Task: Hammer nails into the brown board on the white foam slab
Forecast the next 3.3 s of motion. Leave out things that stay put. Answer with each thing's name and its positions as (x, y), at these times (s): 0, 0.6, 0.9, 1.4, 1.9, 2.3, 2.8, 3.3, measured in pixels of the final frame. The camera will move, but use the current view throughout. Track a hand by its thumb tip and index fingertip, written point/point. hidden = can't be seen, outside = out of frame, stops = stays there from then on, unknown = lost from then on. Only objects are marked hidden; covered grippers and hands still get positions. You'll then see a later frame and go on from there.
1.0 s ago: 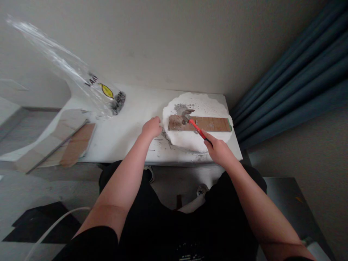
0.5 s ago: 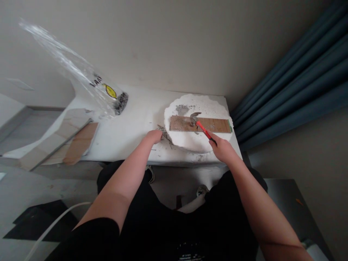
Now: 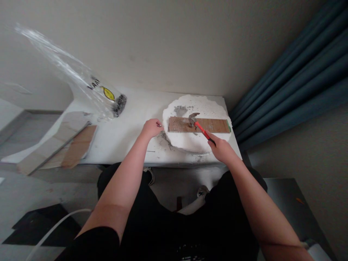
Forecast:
small metal nail: (162, 127) (179, 124) stops
left hand: (161, 129)/(162, 128) (180, 128)/(182, 124) (181, 128)/(184, 124) (181, 128)/(184, 123) (182, 129)/(180, 119) stops

